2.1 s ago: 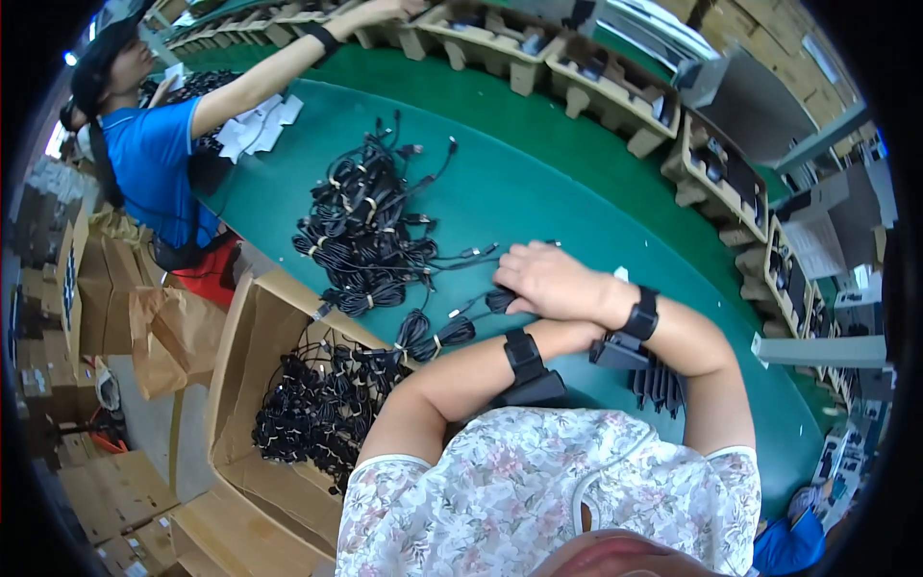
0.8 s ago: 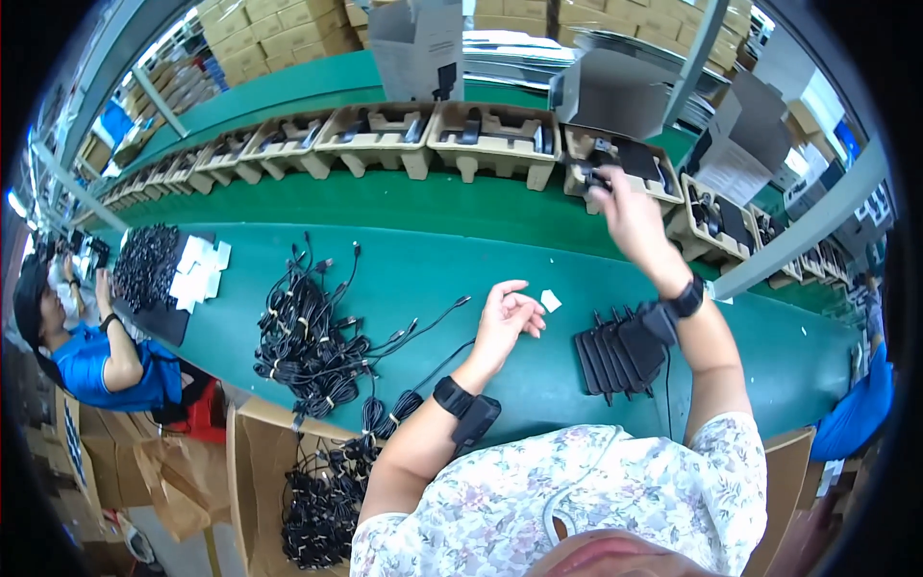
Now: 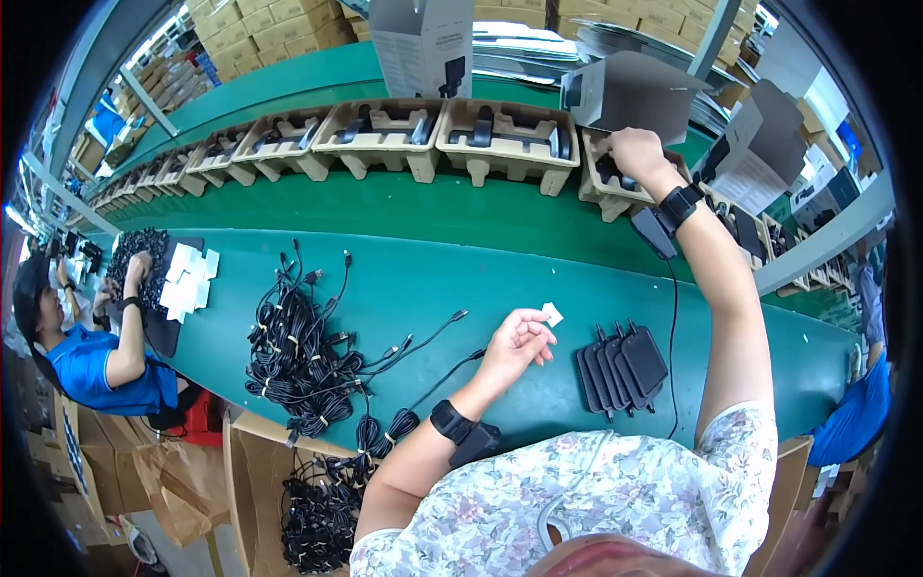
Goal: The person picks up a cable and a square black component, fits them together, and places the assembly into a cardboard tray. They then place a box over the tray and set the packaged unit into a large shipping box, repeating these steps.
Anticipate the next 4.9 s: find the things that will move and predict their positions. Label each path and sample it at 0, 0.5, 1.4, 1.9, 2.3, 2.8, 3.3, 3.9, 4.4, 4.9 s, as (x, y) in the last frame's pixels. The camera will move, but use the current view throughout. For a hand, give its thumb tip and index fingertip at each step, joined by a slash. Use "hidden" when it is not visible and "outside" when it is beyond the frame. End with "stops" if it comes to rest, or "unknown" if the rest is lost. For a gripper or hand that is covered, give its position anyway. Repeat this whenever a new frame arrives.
square black plate: (643, 361) (643, 361) (643, 361) (643, 361) (643, 361) (647, 365) (644, 370) (648, 280) (605, 129) (608, 140)
pile of bundled black cables: (300, 353) (300, 353) (300, 353) (300, 353) (294, 356) (342, 336) (360, 335) (368, 343) (376, 355) (387, 355)
left hand: (547, 336)/(548, 318) (562, 336)/(562, 319) (540, 320)/(542, 308) (390, 354)/(390, 343) (251, 352)/(236, 349) (327, 356)/(303, 350) (298, 295)/(283, 285) (336, 295)/(332, 280) (337, 309)/(320, 284) (346, 307)/(322, 288)
right hand: (616, 151)/(616, 154) (612, 136)/(624, 134) (630, 168)/(630, 157) (637, 184)/(633, 175) (679, 230)/(675, 210) (642, 400)/(647, 344) (649, 412)/(641, 366) (653, 263)/(651, 246) (609, 95)/(601, 84) (618, 118)/(613, 106)

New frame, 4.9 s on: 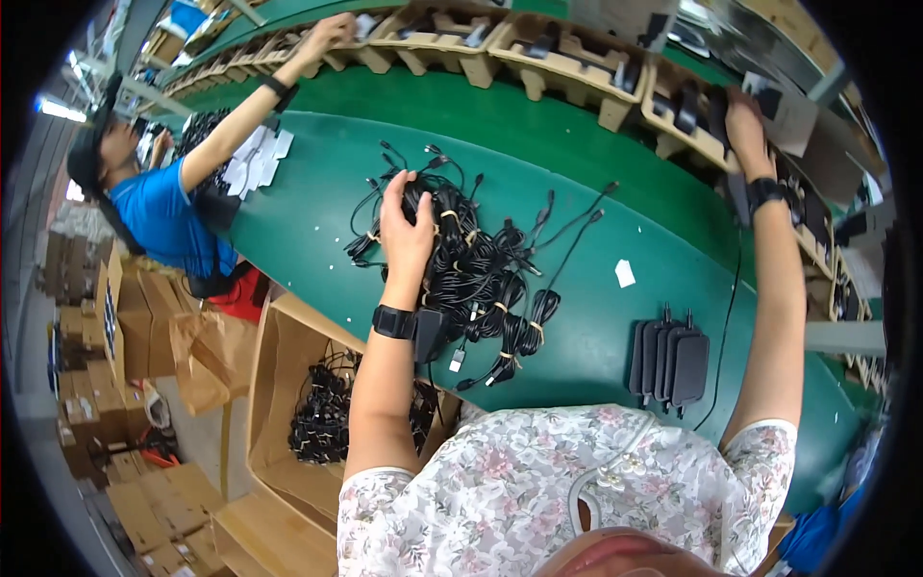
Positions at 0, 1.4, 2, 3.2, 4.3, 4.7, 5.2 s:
coiled black cable: hidden (579, 202) (605, 221) (688, 80) (709, 121) hidden hidden
square black plate: (691, 368) (691, 368) (691, 368) (691, 368) (691, 368) (677, 339) (679, 163)
pile of bundled black cables: (454, 257) (425, 232) stops
left hand: (423, 200)/(403, 178) (568, 266)/(547, 206) (560, 253)/(562, 238) (499, 234)/(492, 211) (474, 217)/(485, 215) (477, 212)/(490, 211) (478, 223)/(493, 219)
right hand: (732, 96)/(729, 82) (605, 177)/(567, 169) (622, 244)/(621, 212) (675, 84)/(680, 84) (711, 136)/(713, 124) (658, 362)/(693, 325) (678, 142)/(692, 127)

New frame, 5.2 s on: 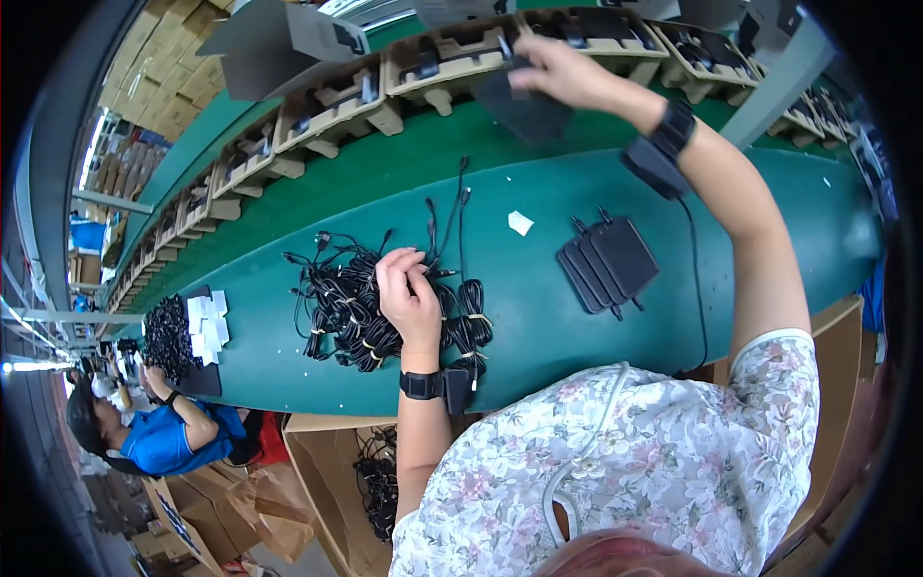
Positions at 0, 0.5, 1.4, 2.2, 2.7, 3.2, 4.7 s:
coiled black cable: hidden hidden (346, 282) (416, 205) (499, 250) (510, 302) (456, 8)
square black plate: (522, 104) (473, 23) hidden hidden hidden hidden hidden
left hand: (410, 267)/(418, 256) (413, 284)/(423, 274) (451, 266)/(447, 256) (394, 270)/(386, 248) (471, 276)/(458, 246) (522, 298)/(531, 281) (448, 267)/(443, 247)
right hand: (516, 83)/(520, 61) outside (337, 296)/(370, 275) (398, 202)/(375, 198) (499, 251)/(488, 235) (518, 319)/(477, 305) (447, 0)/outside

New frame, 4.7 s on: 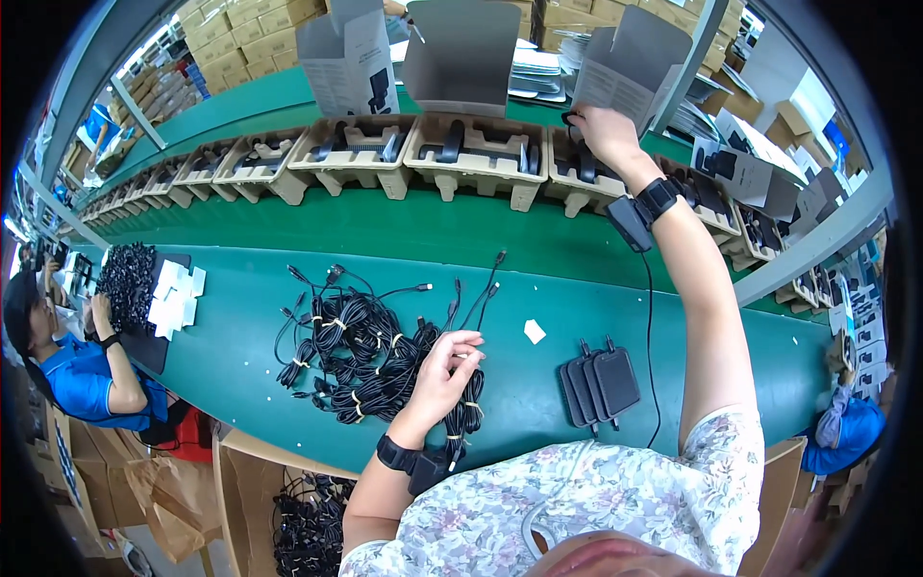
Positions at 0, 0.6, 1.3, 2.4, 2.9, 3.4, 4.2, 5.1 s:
square black plate: (614, 381) (614, 381) (614, 381) (610, 379) (562, 215) (565, 138) hidden hidden
left hand: (477, 356)/(477, 336) (472, 354)/(474, 336) (464, 350)/(468, 336) (453, 336)/(459, 324) (456, 343)/(461, 331) (460, 352)/(466, 340) (470, 346)/(475, 335) (438, 326)/(437, 309)
right hand: (574, 117)/(578, 116) (565, 134)/(571, 137) (574, 161)/(570, 155) (617, 413)/(600, 359) (572, 181)/(564, 169) (567, 104)/(563, 96) (433, 227)/(416, 212) (429, 317)/(420, 292)

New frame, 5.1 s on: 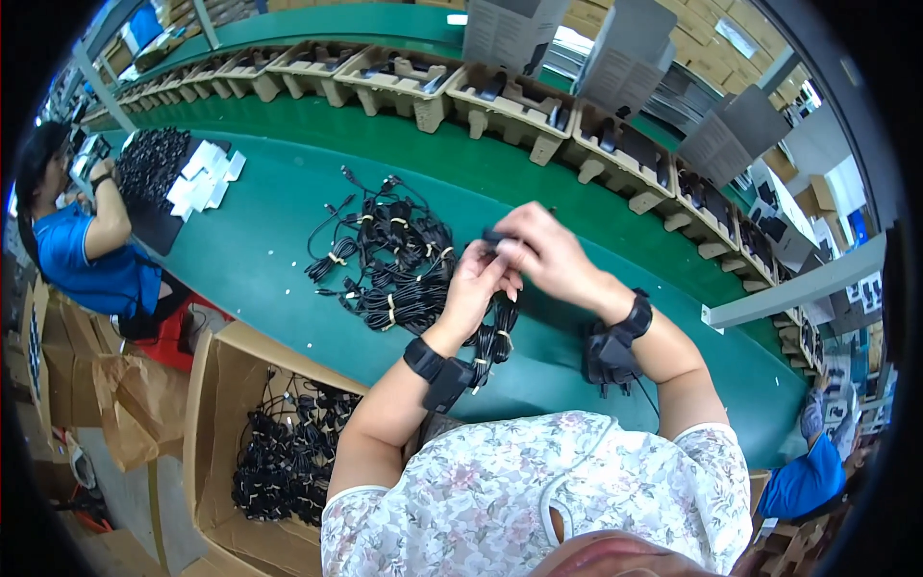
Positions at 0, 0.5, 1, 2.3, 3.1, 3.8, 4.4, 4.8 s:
coiled black cable: (495, 242) (618, 130) hidden hidden hidden hidden hidden hidden
square black plate: (617, 358) (617, 358) (617, 358) (617, 358) (613, 335) (620, 277) (515, 257) (525, 298)
left hand: (500, 255)/(499, 241) (507, 267)/(502, 251) (505, 274)/(506, 266) (499, 273)/(502, 265) (495, 268)/(498, 263) (495, 267)/(497, 259) (512, 286)/(514, 275) (525, 311)/(533, 305)
right hand: (506, 240)/(500, 216) (616, 136)/(621, 125) (601, 124)/(603, 125) (603, 139)/(607, 141) (600, 362)/(618, 307) (632, 276)/(631, 266) (539, 258)/(527, 235) (523, 300)/(509, 292)

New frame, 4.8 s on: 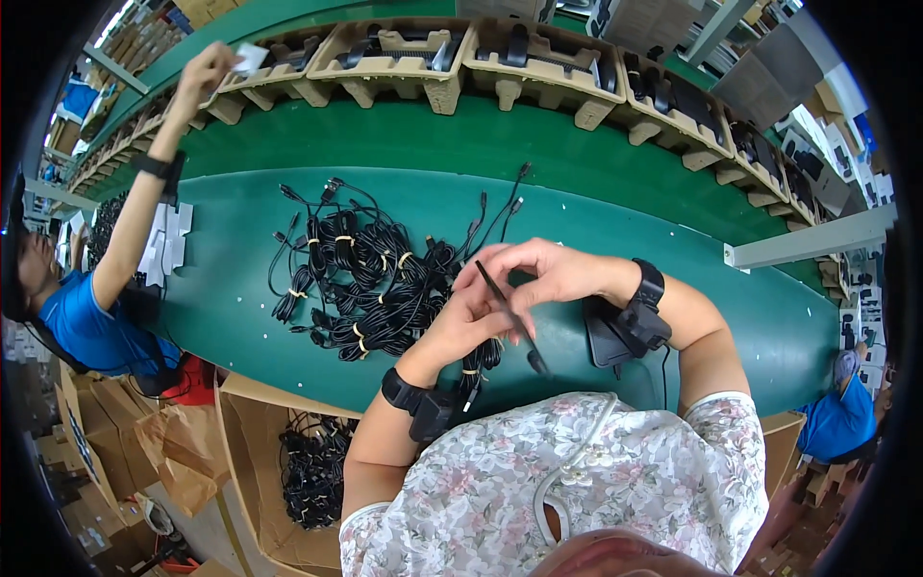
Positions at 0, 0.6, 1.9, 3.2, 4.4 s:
coiled black cable: hidden hidden (413, 225) (442, 241) (519, 239)
square black plate: (505, 306) (588, 36) hidden hidden hidden
left hand: (514, 308)/(525, 295) (513, 289)/(514, 257) (521, 266)/(526, 254) (527, 269)/(530, 248) (464, 241)/(426, 209)
right hand: (504, 306)/(489, 294) (604, 23)/(610, 28) (397, 243)/(426, 216) (455, 257)/(418, 220) (519, 236)/(515, 218)

